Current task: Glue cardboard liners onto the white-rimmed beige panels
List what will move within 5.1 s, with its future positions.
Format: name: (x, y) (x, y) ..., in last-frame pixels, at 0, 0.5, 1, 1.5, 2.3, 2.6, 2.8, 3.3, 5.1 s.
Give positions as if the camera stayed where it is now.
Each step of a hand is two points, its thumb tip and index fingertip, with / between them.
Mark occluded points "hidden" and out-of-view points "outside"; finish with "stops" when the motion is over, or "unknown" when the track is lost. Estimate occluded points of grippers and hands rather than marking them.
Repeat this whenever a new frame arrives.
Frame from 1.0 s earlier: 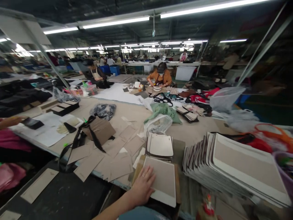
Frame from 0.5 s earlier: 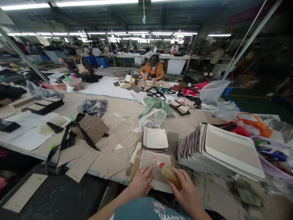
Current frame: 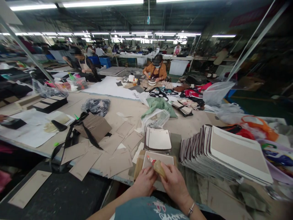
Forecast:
amber glue bottle with red nozzle: (159, 168) (159, 167) (172, 170) (185, 176) (158, 165) (169, 169) (180, 174) (171, 169) hidden
right hand: (164, 175)/(161, 163) (164, 173)/(162, 162) (177, 177)/(176, 166) (188, 182)/(190, 172) (162, 171)/(160, 161) (174, 176)/(173, 165) (185, 182)/(185, 170) (176, 176)/(175, 165) unknown

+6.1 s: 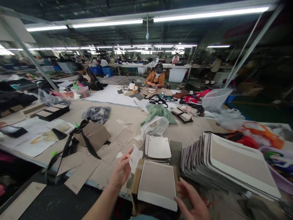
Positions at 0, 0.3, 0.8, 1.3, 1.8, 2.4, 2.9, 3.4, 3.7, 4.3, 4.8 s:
thin white strip: (135, 158) (154, 172) (164, 185) (159, 176) (158, 168) (155, 167) (159, 168) stops
left hand: (130, 158)/(131, 162) (148, 172)/(148, 178) (156, 186)/(158, 178) (147, 172)/(146, 168) (147, 163)/(148, 161) (146, 178)/(149, 172) (145, 189)/(149, 182) stops

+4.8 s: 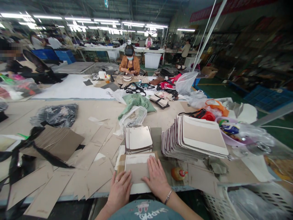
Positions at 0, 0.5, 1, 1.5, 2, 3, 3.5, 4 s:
white-rimmed panel with beige liner: (141, 172) (141, 172) (141, 172) (141, 172) (141, 172) (196, 157) (207, 136) (204, 137)
thin white strip: (140, 159) (140, 159) (140, 159) (140, 159) (140, 159) (197, 135) (206, 123) (202, 123)

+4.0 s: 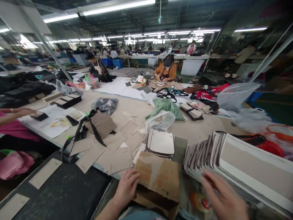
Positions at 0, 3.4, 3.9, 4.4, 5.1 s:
beige cardboard liner: (46, 173) (46, 173) (35, 177) (92, 171) (161, 185)
left hand: (137, 180)/(141, 177) (52, 179)/(49, 164) (38, 179)/(20, 176) (97, 198)/(108, 184) (148, 207)/(151, 187)

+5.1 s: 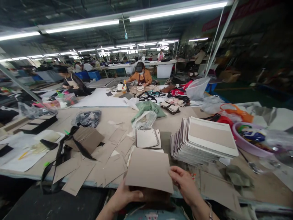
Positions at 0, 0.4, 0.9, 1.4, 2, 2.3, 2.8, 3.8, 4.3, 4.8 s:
beige cardboard liner: (149, 169) (151, 168) (151, 162) stops
left hand: (141, 189)/(142, 176) (135, 167)/(134, 175) (138, 161)/(136, 169) (138, 162)/(137, 169) (138, 161)/(137, 168) stops
right hand: (169, 172)/(169, 172) (167, 167)/(167, 169) (165, 162)/(165, 164) (166, 163)/(166, 165) (167, 164)/(166, 164) (167, 164)/(166, 164) stops

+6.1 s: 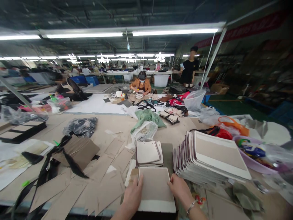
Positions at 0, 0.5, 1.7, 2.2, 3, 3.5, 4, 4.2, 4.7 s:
amber glue bottle with red nozzle: (197, 200) hidden (195, 202) (200, 213) (153, 186) (154, 185) (157, 185) (161, 184) (183, 191)
left hand: (135, 188)/(141, 175) (135, 191)/(143, 177) (148, 211)/(152, 192) (147, 212)/(153, 192) (151, 207)/(153, 191) (150, 205)/(154, 192) (148, 204)/(154, 191) (148, 207)/(153, 192) (147, 209)/(153, 193)
right hand: (170, 182)/(171, 183) (147, 186)/(143, 174) (189, 203)/(197, 196) outside/(204, 207) (157, 191)/(157, 182) (156, 188)/(156, 182) (158, 184)/(160, 183) (163, 183)/(165, 183) (184, 189)/(185, 188)

